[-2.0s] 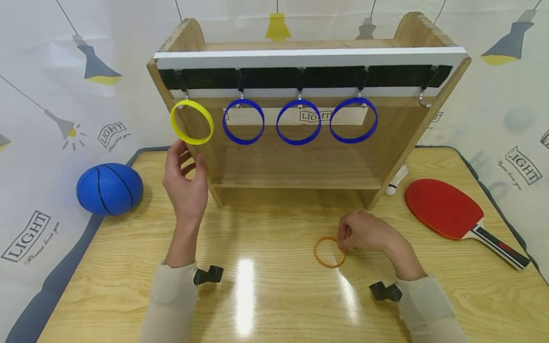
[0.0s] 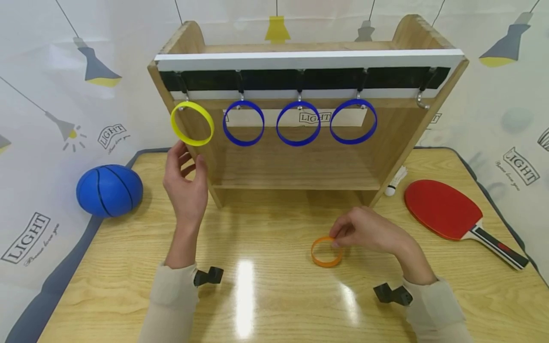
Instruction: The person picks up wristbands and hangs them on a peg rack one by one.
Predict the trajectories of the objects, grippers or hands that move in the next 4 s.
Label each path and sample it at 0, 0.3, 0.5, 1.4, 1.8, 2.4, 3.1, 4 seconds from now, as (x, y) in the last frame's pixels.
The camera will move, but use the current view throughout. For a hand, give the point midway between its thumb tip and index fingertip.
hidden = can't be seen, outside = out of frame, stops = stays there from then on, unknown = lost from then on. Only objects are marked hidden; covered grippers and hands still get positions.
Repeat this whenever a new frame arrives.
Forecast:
orange wristband: (328, 252) (327, 251) (327, 247) (329, 223) (338, 204) (401, 144) (425, 117) (410, 122)
right hand: (330, 240) (330, 239) (331, 236) (339, 214) (355, 198) (418, 143) (438, 123) (423, 129)

